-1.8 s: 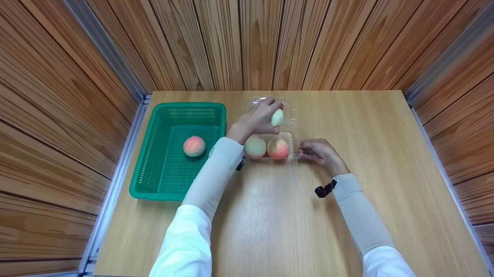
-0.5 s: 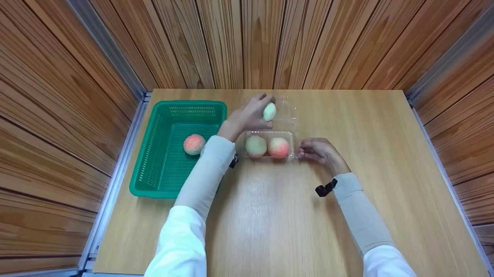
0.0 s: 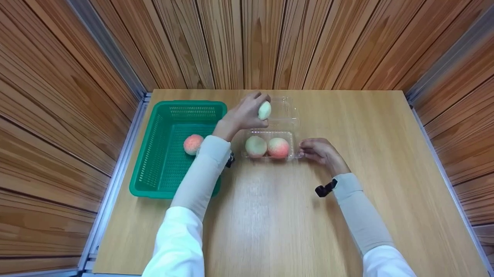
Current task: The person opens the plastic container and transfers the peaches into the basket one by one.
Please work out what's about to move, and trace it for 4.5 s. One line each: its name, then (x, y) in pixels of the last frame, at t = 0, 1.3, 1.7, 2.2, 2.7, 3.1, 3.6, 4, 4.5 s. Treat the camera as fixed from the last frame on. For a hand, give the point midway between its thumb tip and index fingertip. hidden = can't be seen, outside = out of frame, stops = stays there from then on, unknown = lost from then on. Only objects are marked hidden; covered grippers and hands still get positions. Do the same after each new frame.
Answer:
pale green peach: (262, 110) (253, 107) (249, 107) (244, 106) (239, 105) (235, 104) (229, 102) (225, 102) (219, 103)
left hand: (272, 114) (265, 110) (261, 110) (255, 110) (251, 108) (246, 107) (240, 105) (235, 104) (229, 105)

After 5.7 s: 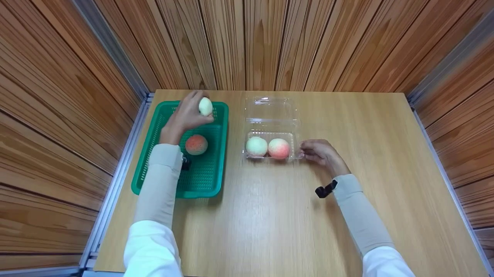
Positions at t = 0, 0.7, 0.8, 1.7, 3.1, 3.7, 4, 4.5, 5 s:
pale green peach: (203, 107) (197, 109) (196, 109) (188, 113) (177, 126) (177, 132) (176, 135) (176, 138) (177, 141)
left hand: (214, 108) (207, 110) (206, 111) (197, 115) (186, 126) (187, 133) (187, 135) (187, 139) (187, 142)

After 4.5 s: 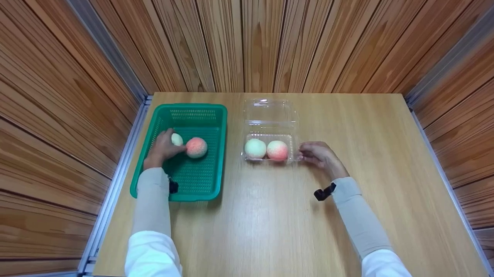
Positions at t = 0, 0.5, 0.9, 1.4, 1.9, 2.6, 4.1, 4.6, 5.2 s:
left hand: (186, 141) (186, 144) (187, 145) (188, 145) (189, 144) (190, 144) (189, 139) (189, 134) (193, 128)

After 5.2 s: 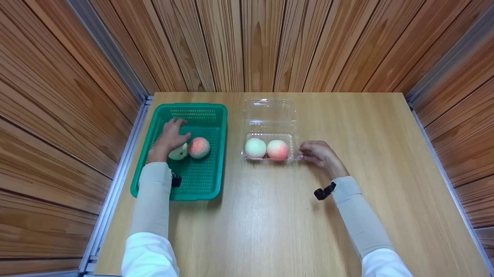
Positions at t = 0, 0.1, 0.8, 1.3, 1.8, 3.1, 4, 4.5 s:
left hand: (193, 128) (193, 127) (195, 122) (200, 119) (211, 116) (232, 116) (240, 117) (245, 118)

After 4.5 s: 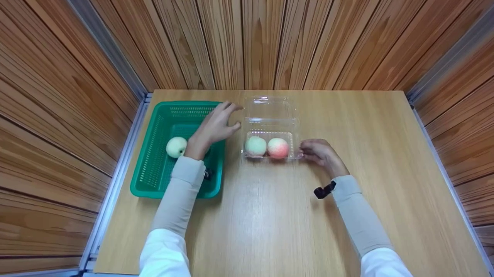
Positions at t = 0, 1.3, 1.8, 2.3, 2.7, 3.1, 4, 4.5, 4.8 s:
left hand: (245, 117) (260, 124) (265, 128) (268, 130) (270, 133) (271, 136) (269, 143) (270, 146) (270, 148)

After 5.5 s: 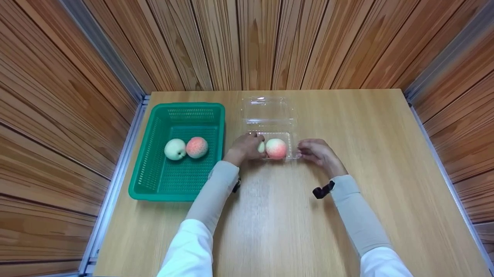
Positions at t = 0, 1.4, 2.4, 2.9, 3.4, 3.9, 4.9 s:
pale green peach: (257, 147) (257, 147) (258, 146) (258, 145) (258, 142) (258, 139) (258, 136)
left hand: (270, 149) (267, 150) (270, 148) (270, 146) (269, 144) (271, 142) (270, 139)

